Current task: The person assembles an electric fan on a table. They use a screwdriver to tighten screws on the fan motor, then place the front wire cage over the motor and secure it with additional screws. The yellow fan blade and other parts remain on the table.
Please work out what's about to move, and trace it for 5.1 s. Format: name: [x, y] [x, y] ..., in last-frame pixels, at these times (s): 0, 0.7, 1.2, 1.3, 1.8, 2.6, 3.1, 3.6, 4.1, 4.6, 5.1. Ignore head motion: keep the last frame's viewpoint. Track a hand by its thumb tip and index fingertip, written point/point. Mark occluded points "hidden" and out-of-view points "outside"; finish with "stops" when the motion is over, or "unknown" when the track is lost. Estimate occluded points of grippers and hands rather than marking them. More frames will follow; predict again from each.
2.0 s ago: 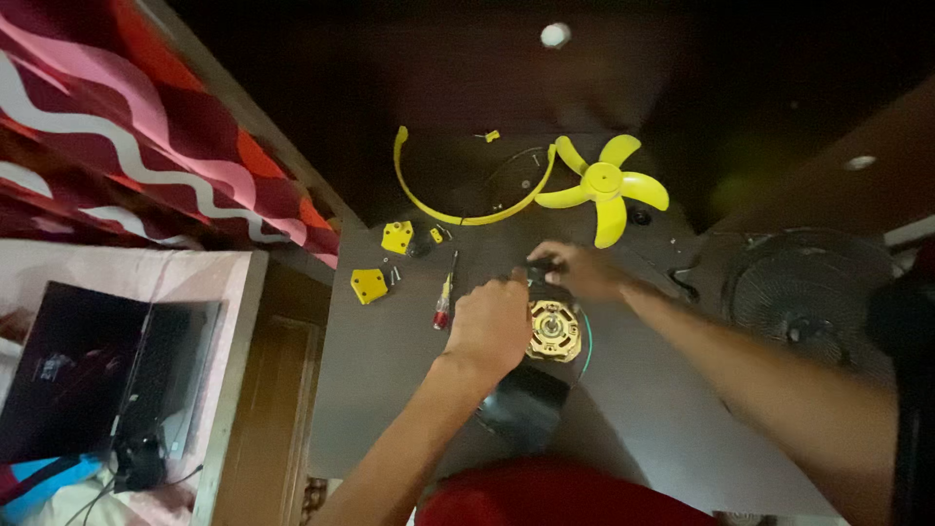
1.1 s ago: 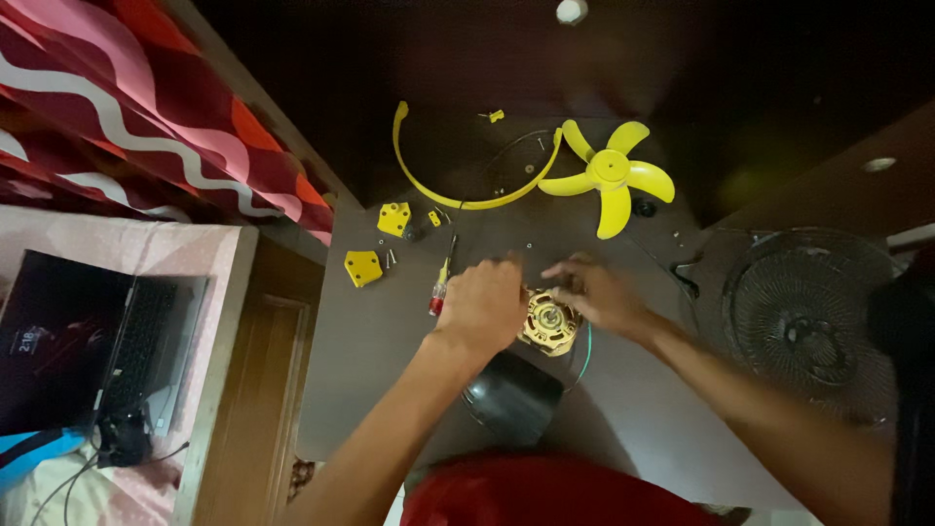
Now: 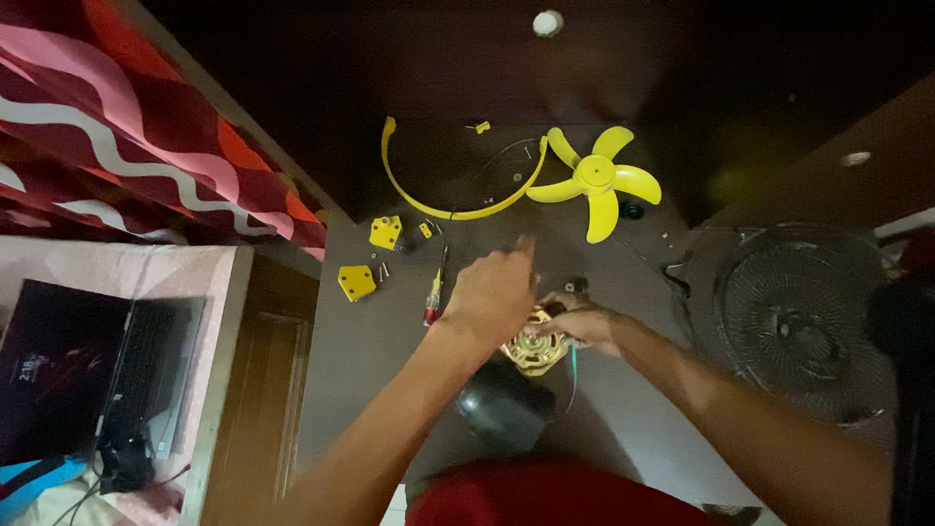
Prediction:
left hand: [534, 277]/[522, 256] [531, 297]/[523, 272] [531, 293]/[521, 274] [530, 296]/[522, 265] [531, 291]/[520, 275] [526, 292]/[520, 276] stops
right hand: [525, 332]/[543, 303] [542, 251]/[541, 239] [531, 253]/[534, 240] [531, 252]/[535, 241] [538, 253]/[537, 248] [541, 310]/[535, 306] [544, 312]/[532, 309] [543, 303]/[533, 308] [547, 310]/[532, 305] [535, 308]/[526, 307] [535, 303]/[527, 306]

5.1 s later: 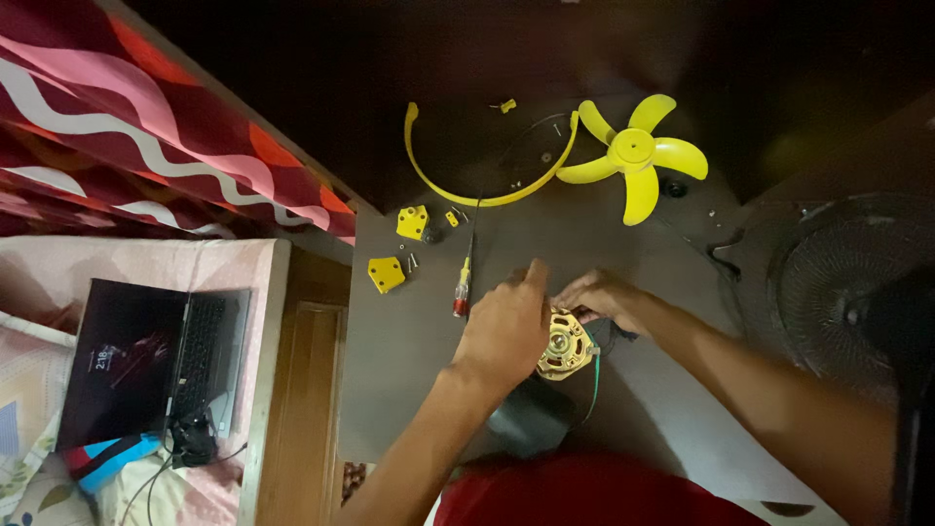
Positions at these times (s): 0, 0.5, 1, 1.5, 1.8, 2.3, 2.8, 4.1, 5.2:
brass-colored fan motor: [564, 345] [569, 348] [572, 353] [569, 350] [569, 351] [564, 349] [556, 349] [562, 308] [549, 300]
left hand: [538, 300]/[534, 285] [549, 304]/[544, 285] [560, 313]/[561, 288] [546, 322]/[565, 285] [561, 312]/[555, 293] [554, 311]/[560, 285] [523, 316]/[509, 310] [527, 310]/[517, 305] [504, 297]/[492, 307]
right hand: [559, 301]/[552, 303] [572, 309]/[558, 313] [574, 331]/[566, 306] [569, 331]/[561, 299] [569, 330]/[561, 305] [566, 330]/[560, 300] [558, 338]/[551, 305] [562, 296]/[570, 260] [545, 289]/[561, 253]

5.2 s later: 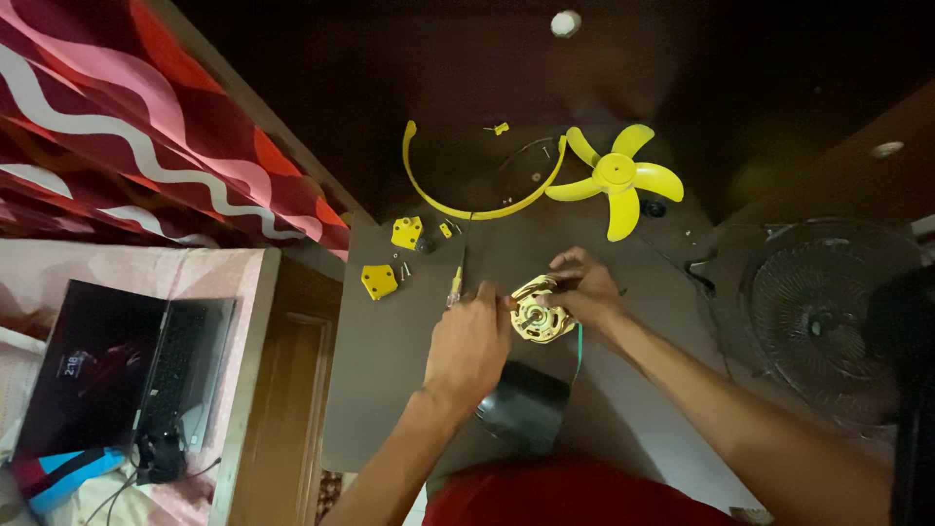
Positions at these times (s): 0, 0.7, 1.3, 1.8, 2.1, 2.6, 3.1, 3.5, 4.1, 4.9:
red-handled screwdriver: [510, 302] [515, 302] [505, 307] [500, 306] [496, 305] [498, 303] [495, 309] [491, 317] stops
left hand: [504, 303]/[492, 313] [512, 313]/[499, 298] [503, 306]/[486, 308] [505, 292]/[484, 283] [491, 312]/[499, 298] [503, 312]/[494, 293] [505, 305]/[485, 291] [502, 323]/[472, 291] [499, 326]/[473, 301] [478, 309]/[470, 328]

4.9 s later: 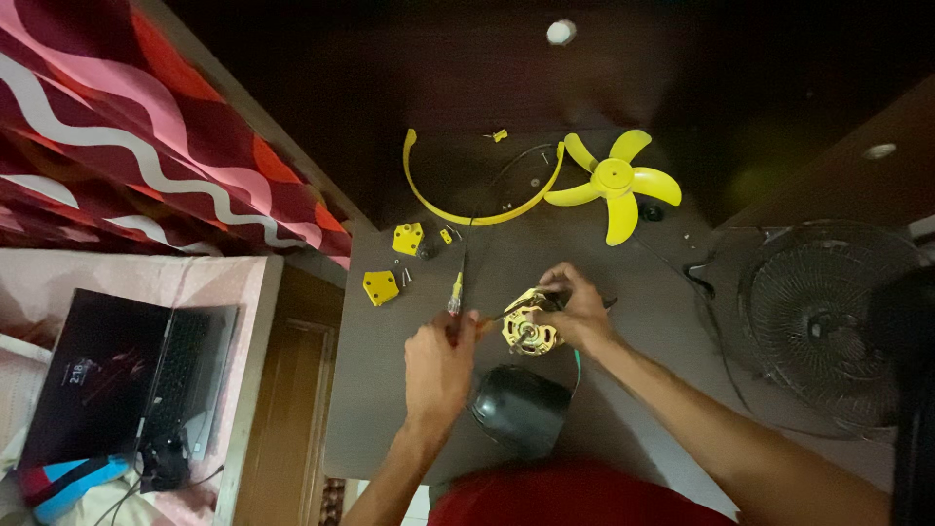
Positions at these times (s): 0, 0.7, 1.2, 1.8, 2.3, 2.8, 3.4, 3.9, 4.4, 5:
brass-colored fan motor: [532, 321] [530, 323] [529, 326] [529, 327] [530, 327] [527, 328] [524, 334] stops
red-handled screwdriver: [481, 327] [471, 335] [472, 338] [475, 338] [475, 340] [471, 341] [474, 360] [471, 364] [469, 364] [467, 377]
left hand: [474, 315]/[467, 334] [478, 333]/[468, 335] [473, 350]/[463, 337] [477, 344]/[473, 333] [469, 344]/[473, 341] [465, 351]/[473, 344] [470, 342]/[461, 341] [484, 366]/[474, 366] [477, 367]/[473, 364] [483, 379]/[471, 366]
right hand: [526, 317]/[541, 284] [525, 322]/[540, 287] [524, 321]/[538, 288] [525, 324]/[538, 292] [524, 324]/[539, 290] [521, 326]/[538, 292] [516, 340]/[529, 303] [518, 339]/[531, 305] [517, 340]/[530, 303] [511, 344]/[525, 305]

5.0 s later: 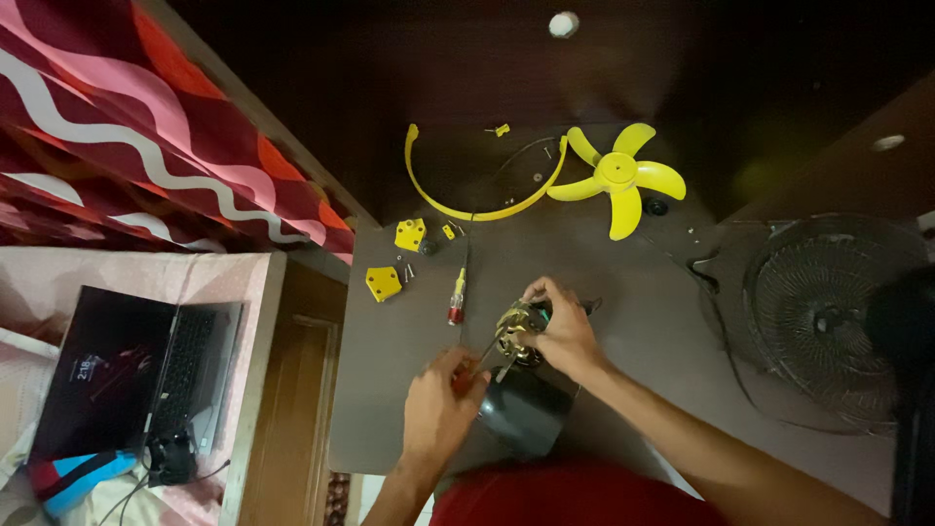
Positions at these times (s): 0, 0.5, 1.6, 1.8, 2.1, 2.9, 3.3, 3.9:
left hand: [485, 375]/[473, 362] [484, 371]/[476, 367] [463, 364]/[480, 373] [461, 368]/[484, 375] [457, 371]/[480, 374] [480, 371]/[474, 369] stops

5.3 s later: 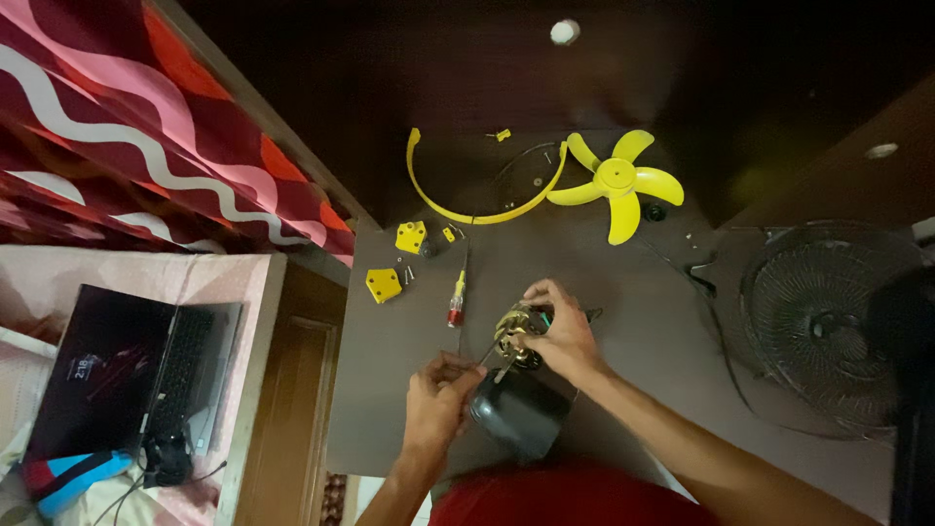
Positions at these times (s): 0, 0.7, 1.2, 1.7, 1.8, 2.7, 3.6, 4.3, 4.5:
red-handled screwdriver: [472, 373] [471, 374] [470, 375] [471, 367] [470, 372] [467, 365] [467, 375] [463, 357] [458, 351]
left hand: [482, 371]/[474, 374] [483, 372]/[476, 377] [479, 372]/[476, 382] [480, 370]/[475, 366] [484, 379]/[476, 361] [469, 362]/[473, 357] [461, 363]/[470, 363] [470, 357]/[466, 348] [466, 360]/[462, 346]

